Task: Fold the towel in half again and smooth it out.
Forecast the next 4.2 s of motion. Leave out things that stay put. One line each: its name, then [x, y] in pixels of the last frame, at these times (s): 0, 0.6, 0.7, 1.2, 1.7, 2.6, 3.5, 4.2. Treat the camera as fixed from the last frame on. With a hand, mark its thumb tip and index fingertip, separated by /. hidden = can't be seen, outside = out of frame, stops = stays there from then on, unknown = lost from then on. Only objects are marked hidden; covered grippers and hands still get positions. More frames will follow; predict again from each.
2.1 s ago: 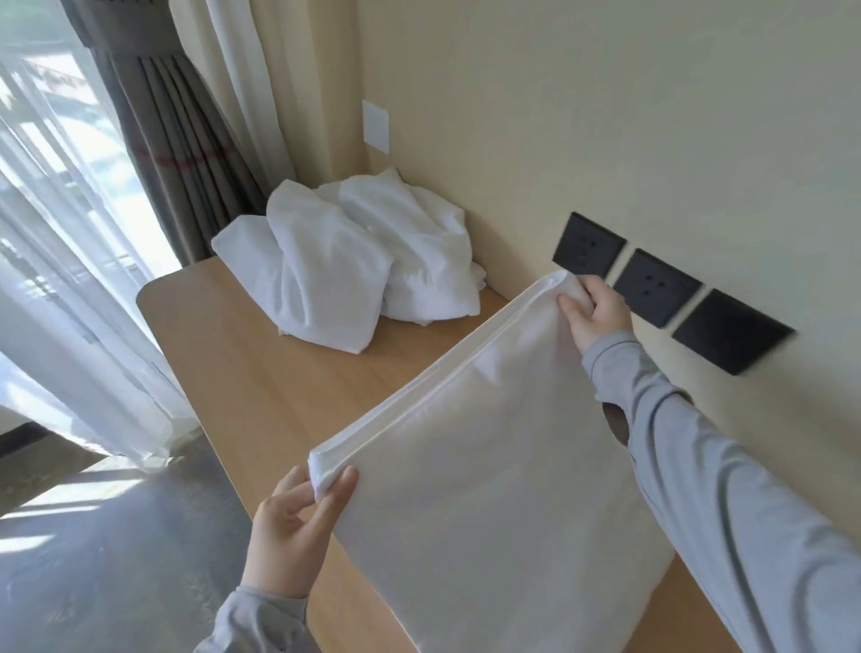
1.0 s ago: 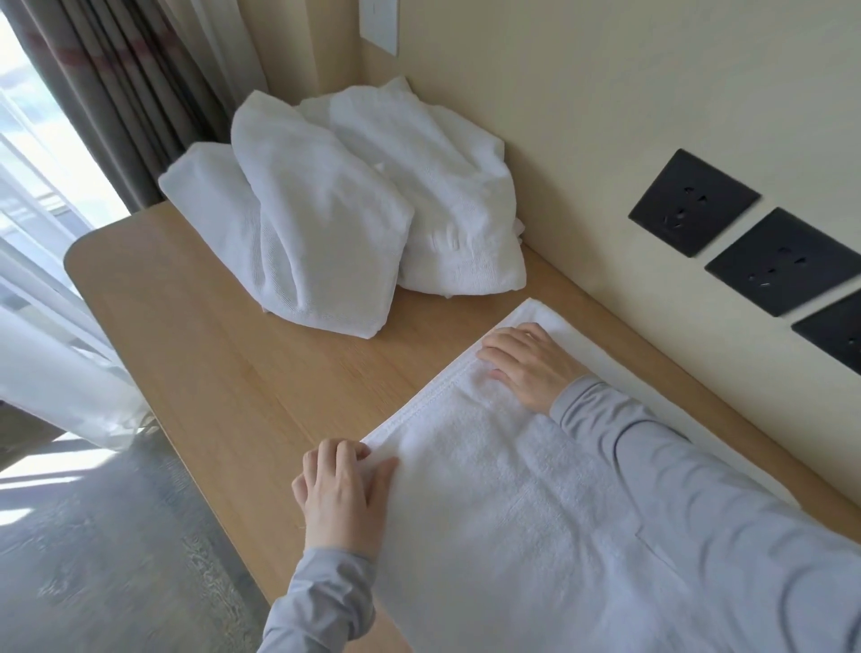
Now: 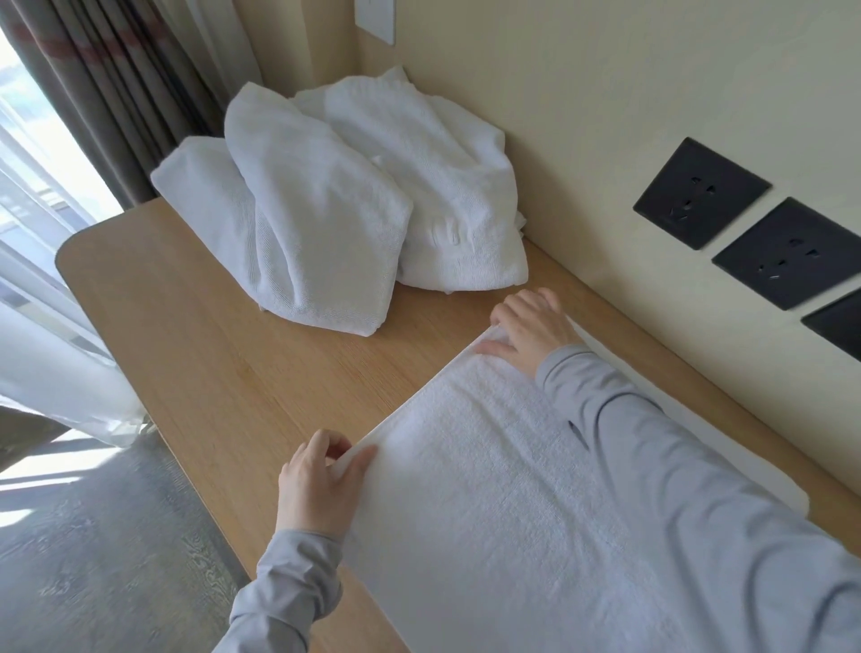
white hotel towel: [538, 505] [545, 505] [545, 505] [545, 505] [545, 505] [545, 505] [531, 515] [681, 633]
left hand: [365, 446]/[352, 458] [362, 461]/[355, 435] [416, 483]/[414, 442] [435, 500]/[399, 444] [438, 496]/[399, 444] outside/[541, 596] [406, 579]/[347, 595] [523, 500]/[487, 502]
right hand: [478, 340]/[499, 325] [527, 326]/[528, 312] [506, 362]/[495, 346] [531, 354]/[530, 315] [456, 482]/[450, 424] [586, 605]/[562, 538] [628, 378]/[638, 376] [856, 577]/outside

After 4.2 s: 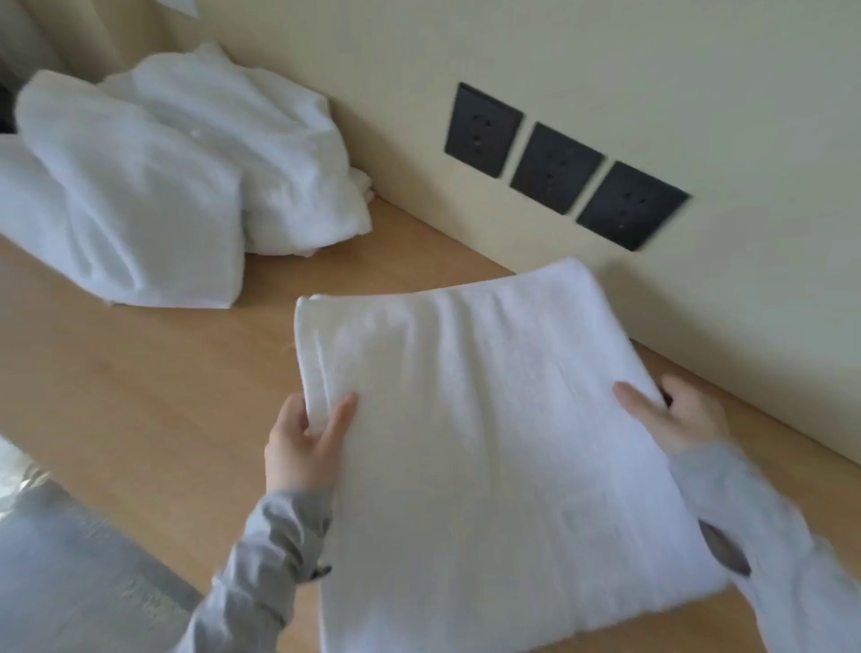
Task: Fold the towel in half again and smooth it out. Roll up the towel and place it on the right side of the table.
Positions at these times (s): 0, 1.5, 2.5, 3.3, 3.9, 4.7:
white hotel towel: [491, 458] [577, 529] [616, 492] [563, 434] [561, 430] [582, 434]
left hand: [356, 395]/[339, 412] outside/[437, 543] [488, 401]/[494, 390] [482, 312]/[469, 327] [493, 309]/[473, 272] [537, 386]/[533, 330]
right hand: [613, 390]/[645, 417] outside/[621, 616] [750, 574]/[762, 551] [690, 419]/[705, 438] [670, 408]/[702, 433] [651, 447]/[678, 416]

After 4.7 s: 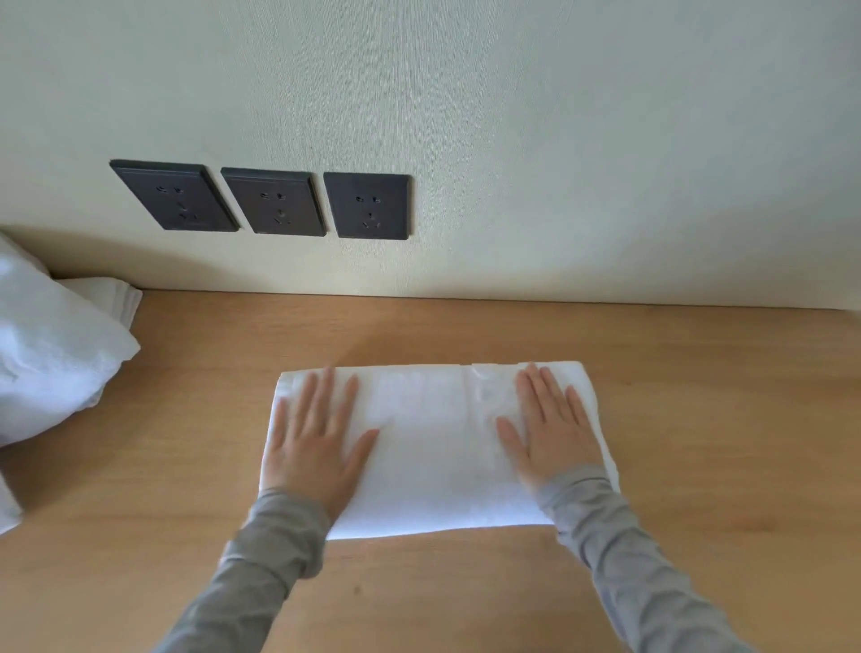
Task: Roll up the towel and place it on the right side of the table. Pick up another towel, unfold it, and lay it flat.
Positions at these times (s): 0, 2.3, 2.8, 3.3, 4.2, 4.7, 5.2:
white hotel towel: [433, 448] [808, 387] [835, 352] [805, 356] [787, 345] stops
left hand: [370, 431]/[348, 371] [738, 391]/[718, 404] [798, 351]/[781, 369] [796, 346]/[757, 386] [768, 291]/[716, 223] unknown
right hand: [502, 417]/[520, 367] outside unknown

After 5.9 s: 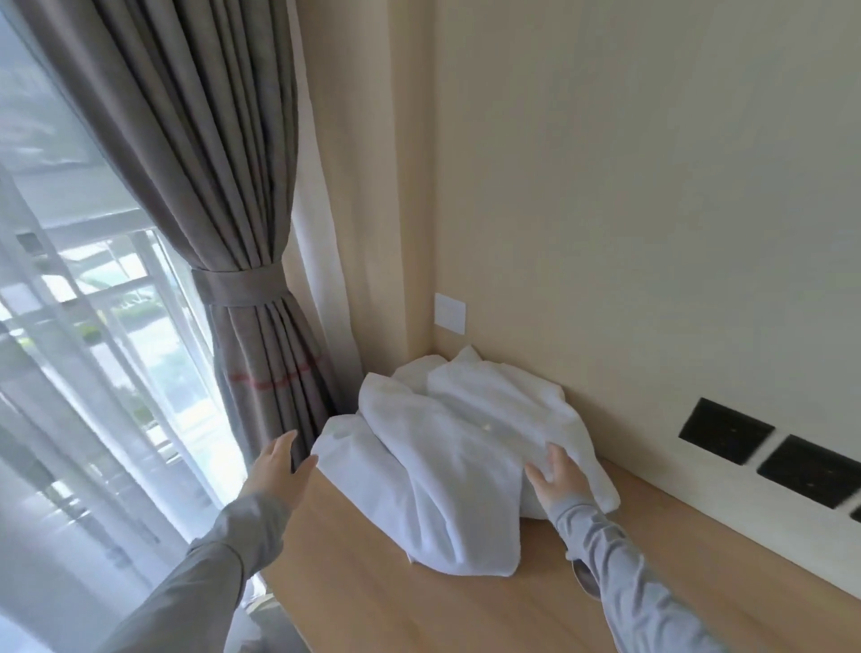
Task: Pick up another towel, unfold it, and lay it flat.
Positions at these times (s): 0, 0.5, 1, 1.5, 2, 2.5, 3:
white hotel towel: [428, 478] [417, 469] [412, 448] [509, 382] outside outside outside
left hand: [313, 455]/[292, 430] [345, 423]/[319, 431] [355, 404]/[344, 423] [430, 292]/[405, 327] [634, 488]/[621, 514] [560, 641]/[505, 641] [698, 620]/[637, 576]
right hand: [524, 463]/[543, 443] [486, 474]/[498, 481] [474, 437]/[488, 439] [712, 375]/[719, 371] outside outside outside

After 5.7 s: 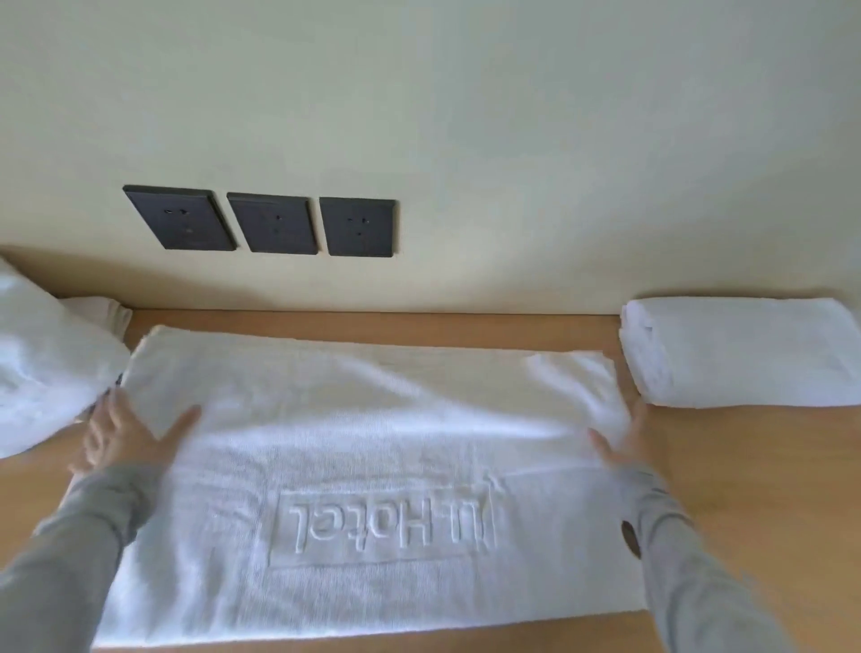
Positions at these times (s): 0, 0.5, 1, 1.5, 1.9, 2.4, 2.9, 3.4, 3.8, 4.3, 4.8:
white hotel towel: [377, 485] [371, 495] [371, 495] [369, 461] [329, 452] [307, 458] [306, 466] [354, 463] [318, 459] [335, 472] [334, 478]
left hand: [199, 410]/[112, 393] [252, 518]/[213, 469] [225, 470]/[205, 457] [194, 390]/[184, 387] [179, 378]/[176, 374] [150, 375]/[159, 382] [159, 389]/[159, 384] [192, 379]/[193, 380] [186, 367]/[180, 366] [187, 381]/[189, 375] [184, 427]/[154, 405]
right hand: [588, 430]/[638, 398] [538, 501]/[548, 456] [508, 473]/[506, 447] [231, 378]/[225, 358] [181, 379]/[189, 378] [182, 355]/[177, 357] [184, 374]/[177, 368] [221, 369]/[219, 382] [194, 349]/[194, 359] [194, 369]/[181, 355] [186, 376]/[179, 367]

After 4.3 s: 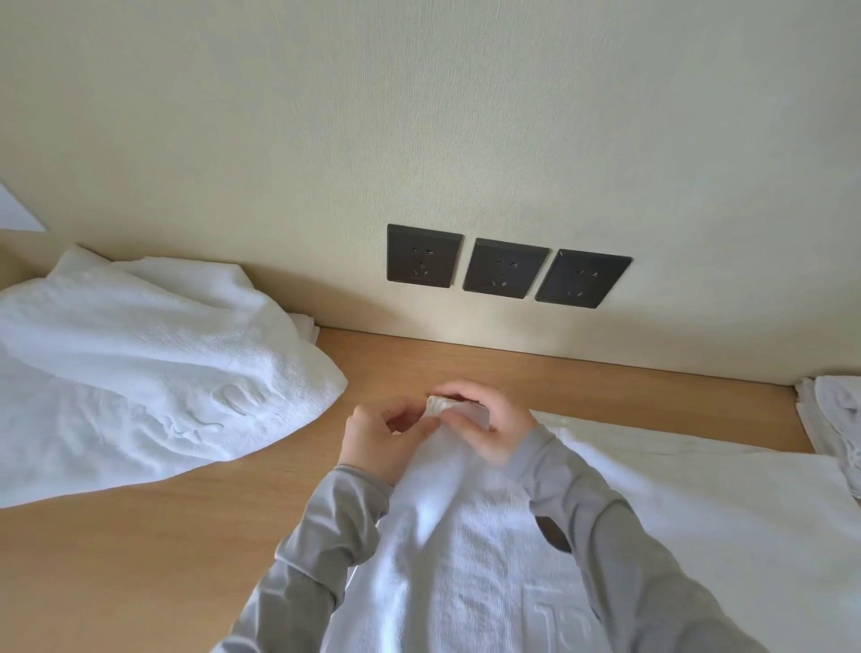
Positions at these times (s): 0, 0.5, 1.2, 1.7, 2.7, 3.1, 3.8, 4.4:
white hotel towel: [626, 545] [626, 553] [551, 548] [636, 519] outside hidden hidden hidden
left hand: [443, 420]/[440, 414] [426, 463]/[416, 441] [363, 586]/[345, 586] [350, 455]/[326, 480] [734, 206]/[472, 234] unknown
right hand: [442, 408]/[427, 391] [435, 413]/[433, 405] [498, 338]/[498, 337] [657, 276]/[656, 272] outside unknown

